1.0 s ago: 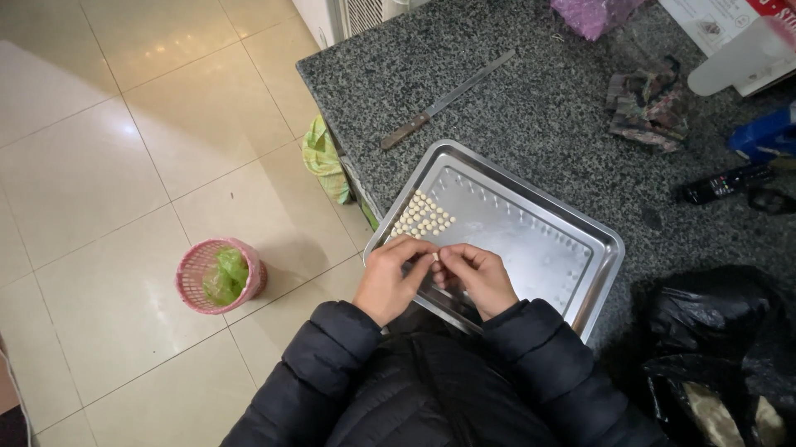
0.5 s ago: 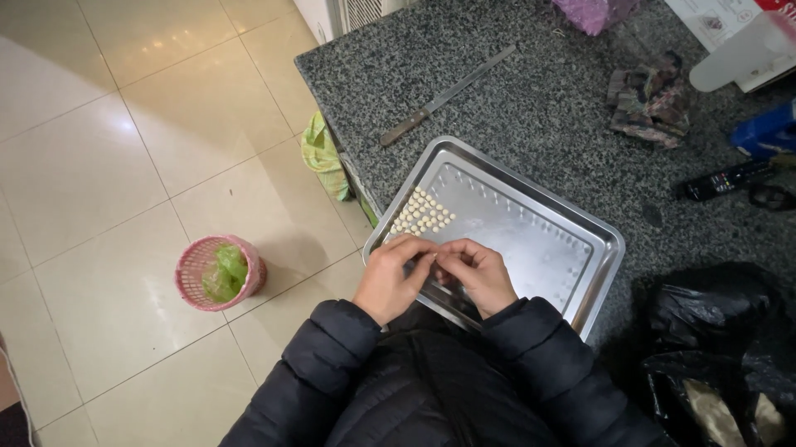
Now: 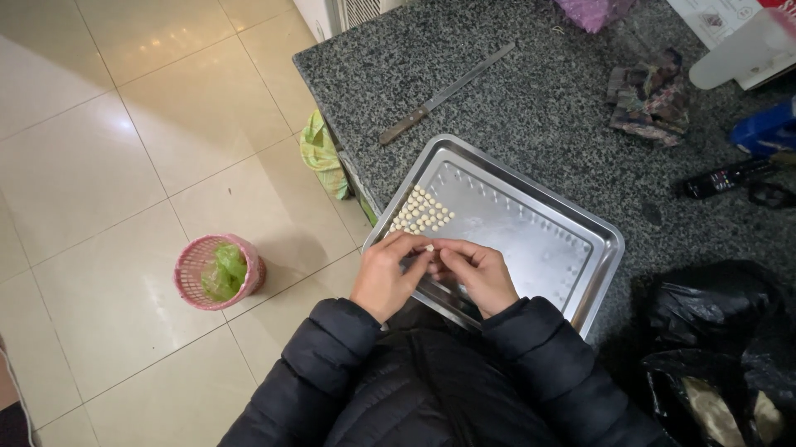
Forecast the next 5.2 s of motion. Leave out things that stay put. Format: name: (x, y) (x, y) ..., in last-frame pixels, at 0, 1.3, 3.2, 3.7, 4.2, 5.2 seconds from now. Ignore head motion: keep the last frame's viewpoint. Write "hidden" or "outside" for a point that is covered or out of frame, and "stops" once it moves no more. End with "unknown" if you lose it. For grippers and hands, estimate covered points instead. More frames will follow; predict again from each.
small pale dough piece: (430, 247) (437, 251) hidden hidden hidden (403, 248)

